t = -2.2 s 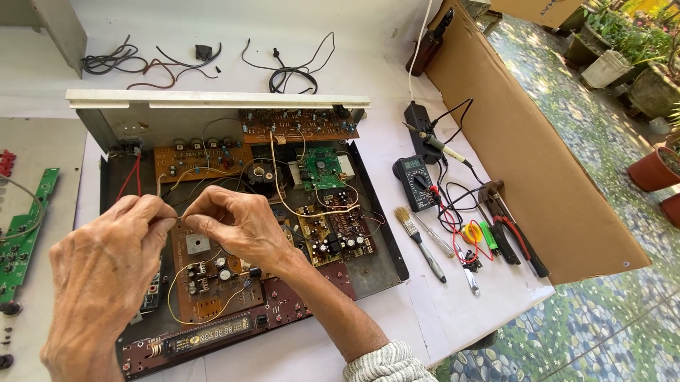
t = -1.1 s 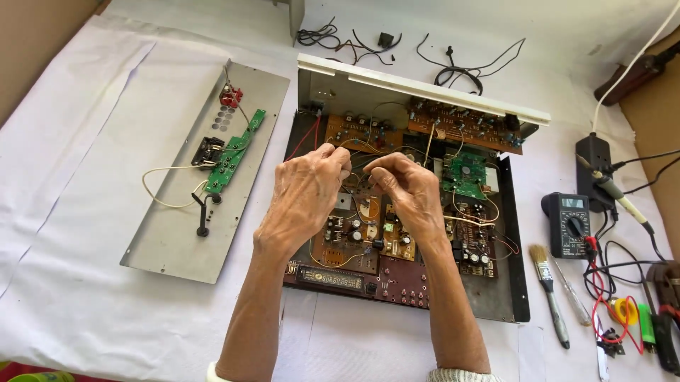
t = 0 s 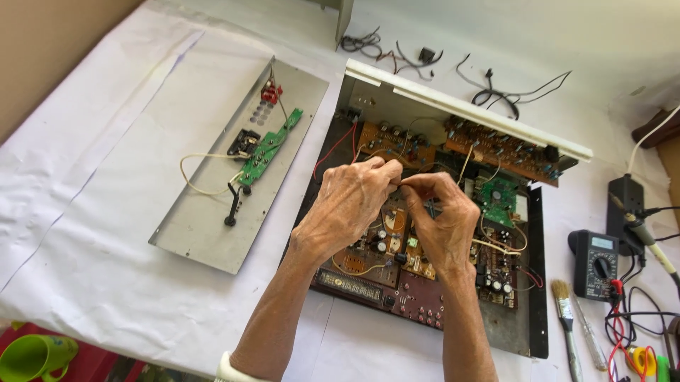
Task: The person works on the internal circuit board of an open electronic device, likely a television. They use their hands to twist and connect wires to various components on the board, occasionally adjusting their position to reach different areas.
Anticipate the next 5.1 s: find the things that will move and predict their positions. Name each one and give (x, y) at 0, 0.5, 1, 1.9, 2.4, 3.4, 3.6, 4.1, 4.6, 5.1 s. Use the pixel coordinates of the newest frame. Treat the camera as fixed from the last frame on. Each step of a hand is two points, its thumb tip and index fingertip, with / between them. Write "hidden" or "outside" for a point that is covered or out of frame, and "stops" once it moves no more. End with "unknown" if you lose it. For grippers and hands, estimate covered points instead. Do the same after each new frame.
red wire: (354, 144) (353, 150) (355, 151) (356, 155) (381, 171) (374, 162) (376, 163) (372, 166) (373, 166) (391, 151)
black connector block with metal sockets: (349, 225) (349, 225) (349, 225) (349, 225) (349, 225) (349, 225) (349, 225) (342, 215) (339, 213) (334, 212)
left hand: (381, 187)/(391, 187) (376, 188)/(384, 194) (374, 186)/(385, 190) (375, 197)/(398, 180) (372, 175)/(387, 153) (337, 227)/(331, 187) (337, 230)/(331, 187) (337, 228)/(331, 188) (340, 226)/(329, 188) (337, 224)/(325, 184)
right hand: (406, 184)/(405, 183) (395, 199)/(396, 199) (404, 196)/(404, 197) (394, 201)/(396, 200) (403, 204)/(400, 200) (400, 201)/(398, 195) (403, 200)/(399, 196) (396, 202)/(393, 196) (396, 201)/(393, 197) (419, 191)/(418, 185)

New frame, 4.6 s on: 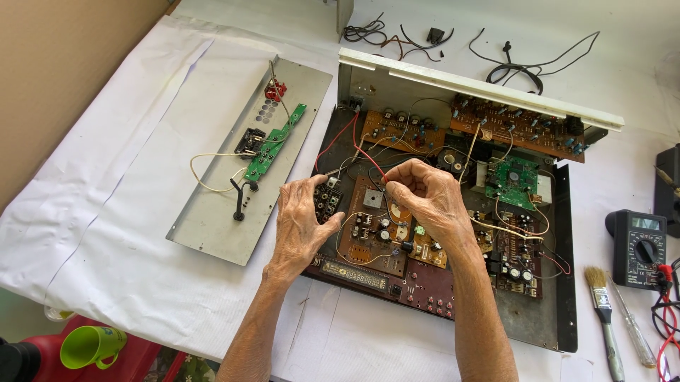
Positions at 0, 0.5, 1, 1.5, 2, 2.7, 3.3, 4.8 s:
red wire: (362, 152) (381, 135) (390, 129) (351, 160) (354, 160) (345, 163) (338, 163) (337, 159)
black connector block with metal sockets: (326, 199) (320, 198) (320, 199) (323, 200) (319, 202) (327, 207) (332, 218) (327, 211)
left hand: (340, 215)/(326, 177) (336, 213)/(321, 174) (337, 213)/(325, 175) (339, 216)/(327, 177) (338, 220)/(325, 177) (343, 229)/(335, 184) (343, 240)/(347, 196) (336, 228)/(337, 186)
right hand: (388, 186)/(386, 181) (411, 173)/(411, 167) (429, 164)/(429, 158) (379, 205)/(375, 198) (387, 193)/(384, 183) (382, 193)/(377, 183) (372, 190)/(370, 182) (362, 187)/(366, 189)

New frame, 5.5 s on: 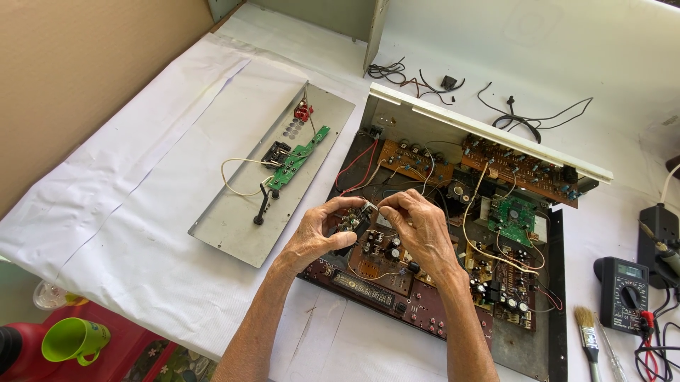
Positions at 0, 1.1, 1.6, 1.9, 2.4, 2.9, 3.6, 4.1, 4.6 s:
left hand: (360, 237)/(366, 201) (359, 241)/(364, 204) (362, 241)/(365, 203) (361, 239)/(365, 202) (359, 240)/(362, 201) (360, 241)/(363, 202) (364, 246)/(367, 201) (365, 254)/(373, 205) (366, 244)/(364, 205)
right hand: (381, 208)/(380, 210) (379, 213)/(379, 207) (378, 212)/(377, 212) (380, 210)/(376, 209) (382, 206)/(382, 206) (378, 211)/(375, 204) (380, 210)/(379, 211) (372, 211)/(374, 200) (418, 193)/(416, 192)

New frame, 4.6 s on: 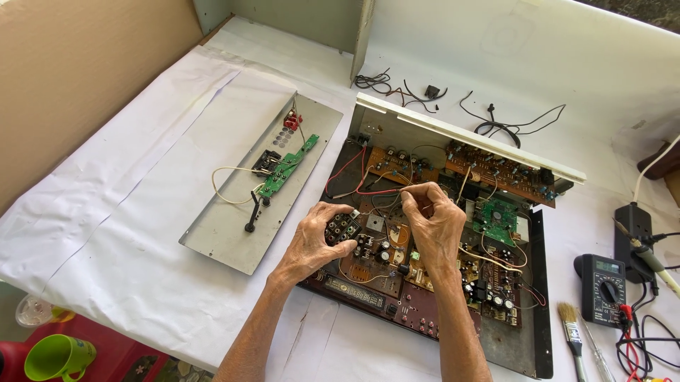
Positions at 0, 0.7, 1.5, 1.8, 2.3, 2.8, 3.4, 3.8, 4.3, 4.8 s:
red wire: (361, 190) (387, 184) (380, 193) (370, 169) (343, 168) (349, 163) (354, 158) (353, 174) stops
black connector block with metal sockets: (341, 228) (348, 219) (340, 227) (340, 227) (340, 227) (340, 227) (333, 230) (347, 215) (346, 217) (346, 226)
thin white wire: hidden hidden hidden hidden hidden hidden (414, 159) (421, 166) (423, 165) (437, 150)
left hand: (356, 246)/(353, 209) (352, 235)/(345, 209) (379, 211)/(373, 183) (413, 205)/(419, 193) (373, 165)/(374, 166) (361, 167)/(359, 175) (362, 209)/(354, 202) (362, 227)/(353, 202) (359, 231)/(351, 208) (360, 241)/(349, 209)
right hand: (405, 195)/(403, 195) (442, 190)/(438, 189) (424, 196)/(422, 196) (417, 196)/(416, 195) (378, 212)/(376, 208) (360, 215)/(360, 209) (361, 204)/(364, 200) (367, 204)/(371, 201) (377, 198)/(377, 198) (407, 185)/(409, 185)

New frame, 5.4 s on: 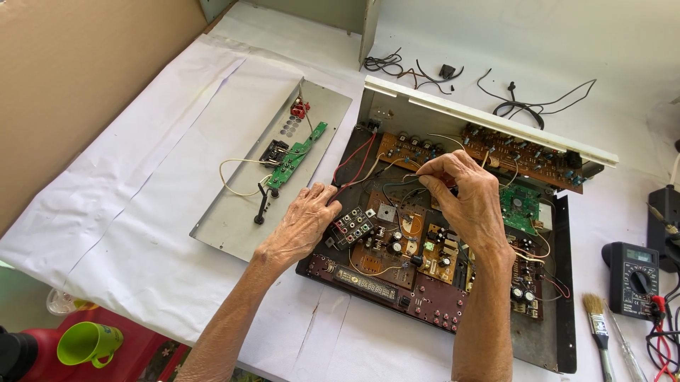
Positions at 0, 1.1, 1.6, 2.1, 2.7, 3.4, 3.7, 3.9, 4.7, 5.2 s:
red wire: (361, 167) (374, 165) (383, 146) (378, 145) (377, 155) (385, 148) (387, 158) (389, 162) (389, 158) (396, 163)
thin white wire: (448, 139) (455, 142) (456, 140) (466, 143) (482, 145) (443, 143) (434, 145) (436, 146) (428, 148) (432, 151)
left hand: (319, 226)/(332, 214) (373, 218)/(363, 216) (382, 176)/(388, 172) (384, 185)/(383, 188) (378, 196)/(374, 197) (399, 154)/(401, 149) (409, 164)/(410, 161) (409, 165)/(410, 162) (418, 163)/(417, 157) (423, 164)/(423, 161)
right hand: (420, 175)/(421, 176) (419, 176)/(419, 177) (427, 172)/(426, 171) (482, 158)/(488, 156) (531, 148)/(535, 149) (460, 163)/(461, 161) (430, 169)/(431, 166) (427, 172)/(428, 169) (418, 172)/(420, 172) (418, 174)/(419, 172)

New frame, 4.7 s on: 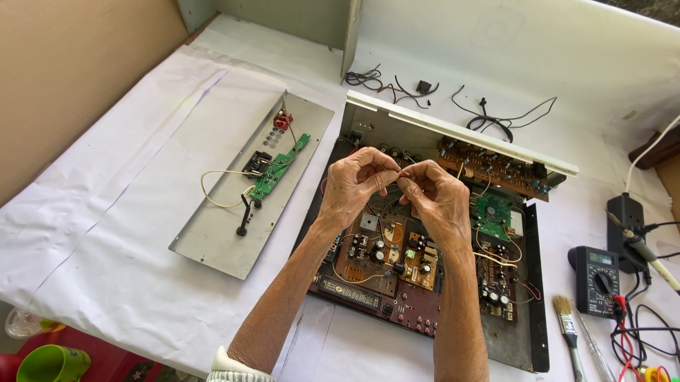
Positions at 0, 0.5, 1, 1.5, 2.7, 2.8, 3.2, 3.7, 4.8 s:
left hand: (399, 172)/(398, 166) (403, 173)/(404, 171) (403, 180)/(400, 162) (396, 169)/(396, 164) (379, 169)/(380, 170) (380, 170)/(382, 170) (386, 175)/(385, 177) (386, 171)/(384, 173) (381, 180)/(380, 183)
right hand: (399, 181)/(401, 181) (399, 183)/(400, 181) (403, 179)/(403, 179) (396, 180)/(397, 181) (391, 178)/(398, 166) (391, 177)/(393, 169) (397, 173)/(399, 169) (391, 174)/(388, 171) (388, 176)/(387, 177)

